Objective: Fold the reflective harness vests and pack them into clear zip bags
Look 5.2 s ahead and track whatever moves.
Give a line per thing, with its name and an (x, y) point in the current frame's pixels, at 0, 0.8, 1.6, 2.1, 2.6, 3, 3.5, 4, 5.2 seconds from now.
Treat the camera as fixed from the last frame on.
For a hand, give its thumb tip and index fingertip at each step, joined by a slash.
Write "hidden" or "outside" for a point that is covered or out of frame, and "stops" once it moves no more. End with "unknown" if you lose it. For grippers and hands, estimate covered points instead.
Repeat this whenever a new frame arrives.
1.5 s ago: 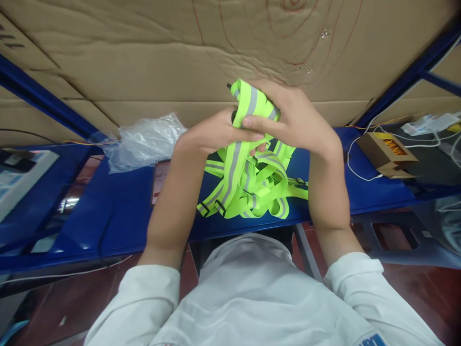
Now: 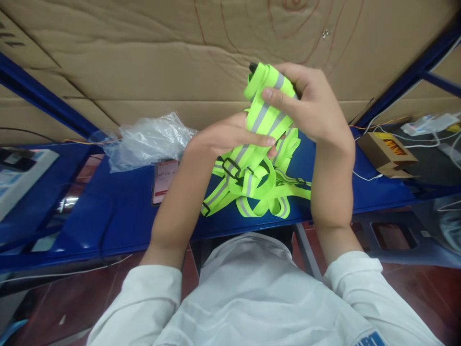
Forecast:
neon reflective harness vest: (267, 113) (252, 124) (265, 107) (254, 119) (272, 100) (292, 83) (289, 82) (292, 94) (275, 103)
left hand: (281, 145)/(279, 141) (266, 142)/(264, 151) (272, 154)/(271, 147) (266, 143)/(262, 139) (275, 134)/(280, 126) (263, 124)/(262, 106) (243, 113)/(250, 95) (255, 144)/(263, 117) (273, 153)/(269, 154)
right hand: (259, 87)/(254, 88) (250, 88)/(245, 97) unknown

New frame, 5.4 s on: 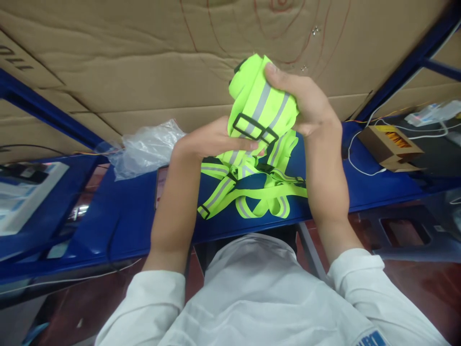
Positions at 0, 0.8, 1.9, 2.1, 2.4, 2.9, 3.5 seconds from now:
neon reflective harness vest: (261, 104) (242, 111) (257, 92) (250, 100) (247, 105) (234, 101) (234, 80)
left hand: (263, 153)/(263, 150) (261, 135)/(259, 134) (265, 138)/(260, 135) (265, 143)/(260, 139) (265, 132)/(260, 137) (247, 119)/(241, 133) (240, 97)/(236, 64)
right hand: (257, 73)/(253, 102) (247, 74)/(240, 106) (256, 64)/(255, 86) (246, 77)/(250, 97) (246, 70)/(255, 96) (222, 99)/(238, 114) (241, 77)/(227, 88)

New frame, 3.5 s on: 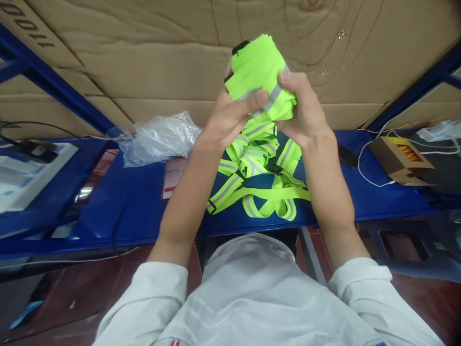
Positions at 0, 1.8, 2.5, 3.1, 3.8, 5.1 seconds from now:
neon reflective harness vest: (261, 77) (293, 68) (272, 128) (261, 138) (260, 157) (255, 148)
clear zip bag: hidden hidden (188, 124) (220, 136) (228, 147) (225, 145)
right hand: (271, 74)/(252, 84) (274, 89)/(284, 72) (263, 134)/(269, 124) (256, 145)/(256, 130) (256, 167)/(253, 157) (252, 156)/(255, 140)

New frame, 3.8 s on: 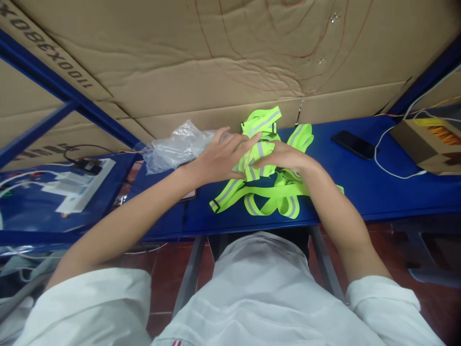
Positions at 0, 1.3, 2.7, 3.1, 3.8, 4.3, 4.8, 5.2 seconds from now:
neon reflective harness vest: (256, 157) (252, 148) (231, 152) (240, 159) (234, 177) stops
clear zip bag: (225, 150) (223, 148) (233, 153) (244, 159) (234, 172) stops
left hand: (244, 174)/(259, 133) (249, 174)/(260, 137) (259, 159)/(276, 121) (265, 165)/(267, 120) (229, 151)/(242, 154) (220, 150)/(230, 156) stops
right hand: (252, 167)/(250, 157) (248, 156)/(252, 141) (248, 153)/(261, 158) (249, 140)/(248, 154) (240, 161)/(248, 159) (246, 152)/(259, 147) (249, 157)/(260, 156) (245, 158)/(254, 159)

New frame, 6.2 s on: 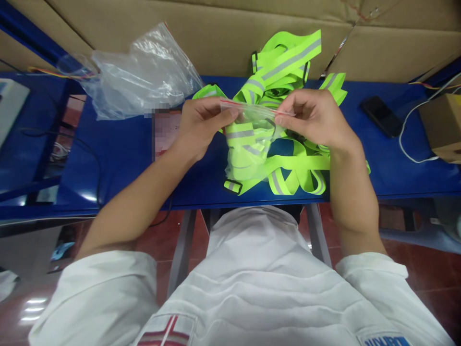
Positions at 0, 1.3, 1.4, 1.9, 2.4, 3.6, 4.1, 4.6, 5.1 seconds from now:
neon reflective harness vest: (249, 149) (253, 157) (252, 158) (248, 165) (248, 164) (255, 142) (331, 95) (384, 62) (383, 99)
clear zip bag: (249, 142) (253, 152) (252, 153) (248, 161) (249, 159) (256, 133) (335, 88) (391, 56) (384, 101)
neon reflective harness vest: (295, 167) (295, 167) (295, 167) (295, 167) (295, 167) (295, 167) (295, 167) (295, 167) (302, 159)
left hand: (242, 111)/(239, 108) (248, 120)/(237, 122) (247, 120)/(236, 123) (251, 130)/(244, 130) (252, 129)/(246, 130) (232, 103)/(227, 110) (233, 106)/(235, 96) (246, 132)/(249, 128) (245, 128)/(246, 126)
right hand: (273, 126)/(280, 121) (259, 126)/(262, 121) (257, 128)/(261, 122) (250, 134)/(256, 134) (256, 136)/(258, 132) (271, 138)/(258, 125) unknown

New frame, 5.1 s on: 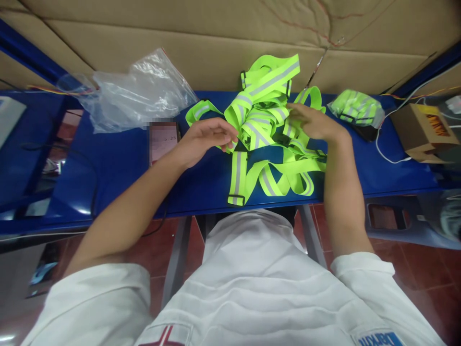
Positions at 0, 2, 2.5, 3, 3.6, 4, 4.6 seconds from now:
neon reflective harness vest: (288, 163) hidden hidden hidden (349, 144) (357, 143) hidden

